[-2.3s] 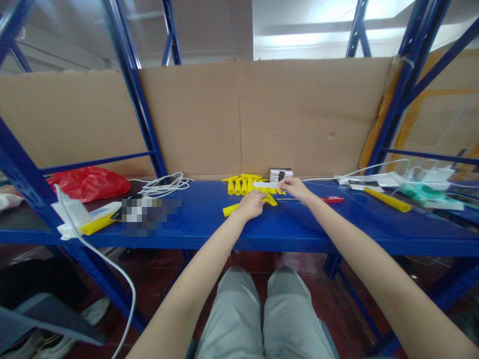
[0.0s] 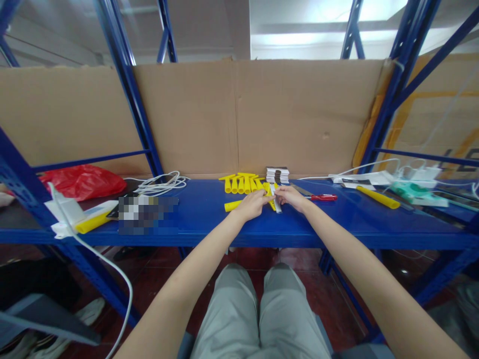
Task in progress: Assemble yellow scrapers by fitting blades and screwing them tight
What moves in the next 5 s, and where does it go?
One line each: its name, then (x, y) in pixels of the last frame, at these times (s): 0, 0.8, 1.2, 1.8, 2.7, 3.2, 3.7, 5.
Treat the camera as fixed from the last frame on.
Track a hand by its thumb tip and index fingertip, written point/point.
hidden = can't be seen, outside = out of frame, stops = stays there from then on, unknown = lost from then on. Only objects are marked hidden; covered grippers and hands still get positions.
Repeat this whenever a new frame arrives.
yellow blade clamp plate: hidden hidden hidden hidden (277, 188) (277, 188) (277, 188) (291, 186)
right hand: (275, 194)/(276, 195) (273, 191)/(276, 193) (274, 190)/(277, 192) (274, 188)/(278, 193) (282, 189)/(279, 193) (279, 192)/(276, 197) (279, 191)/(278, 197) (301, 180)/(301, 179)

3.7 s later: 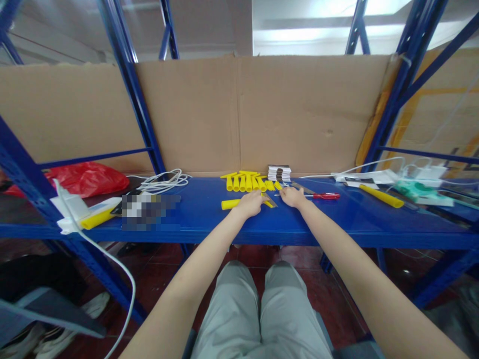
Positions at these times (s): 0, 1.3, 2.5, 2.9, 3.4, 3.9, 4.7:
yellow blade clamp plate: (278, 185) (293, 184) (281, 189) (282, 190) (280, 194) (278, 193) (277, 192)
right hand: (281, 189)/(279, 195) (303, 179)/(303, 178) (282, 192)/(284, 188) (284, 192)/(281, 192) (278, 190)/(274, 187) (277, 191)/(275, 185) (276, 192)/(279, 187)

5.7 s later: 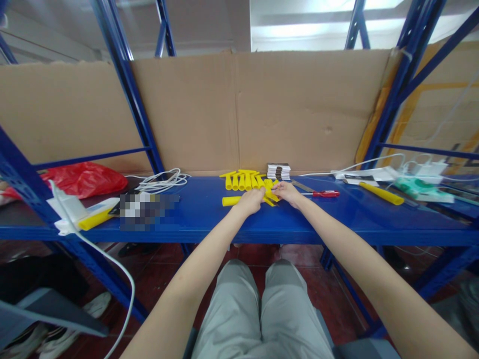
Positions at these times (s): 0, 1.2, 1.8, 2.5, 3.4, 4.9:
yellow scraper handle: (236, 200) (235, 201) (236, 202) (236, 204) (232, 202) (246, 196)
yellow blade clamp plate: (272, 194) (270, 199) (275, 196) (274, 198) (270, 188) (246, 169)
left hand: (262, 199)/(263, 193) (262, 199)/(265, 199) (267, 197)/(273, 194) (268, 201)/(271, 191) (259, 193)/(266, 186) (253, 175)/(251, 173)
right hand: (272, 193)/(273, 188) (270, 195)/(271, 191) (272, 191)/(273, 188) (274, 193)/(274, 189) (275, 185)/(277, 185) (294, 189)/(288, 187)

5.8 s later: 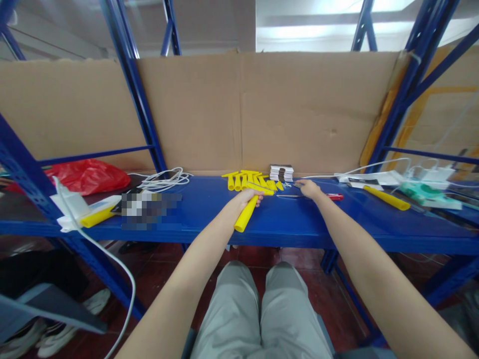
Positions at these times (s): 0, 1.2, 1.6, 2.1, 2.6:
right hand: (298, 187)/(291, 182) (296, 190)/(289, 188) (299, 191)/(294, 191) (298, 192)/(297, 188) (275, 183)/(276, 185)

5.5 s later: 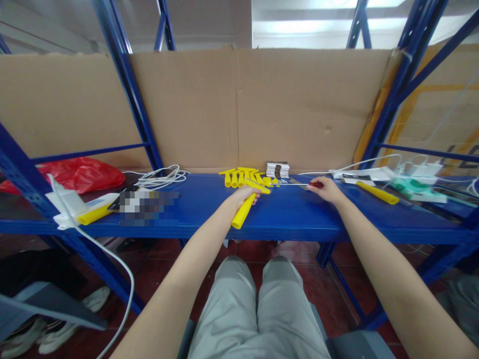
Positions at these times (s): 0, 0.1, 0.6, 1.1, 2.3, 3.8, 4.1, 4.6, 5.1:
yellow scraper handle: (245, 207) (245, 208) (245, 208) (246, 208) (240, 212) (238, 212) stops
red-handled screwdriver: (312, 184) (311, 185) (310, 185) (309, 185) (298, 191) (295, 194) stops
left hand: (261, 193)/(260, 191) (261, 193)/(260, 191) (262, 193)/(261, 192) (261, 193)/(261, 192) (251, 194)/(249, 192) (248, 194)/(248, 190) (247, 194)/(246, 191) stops

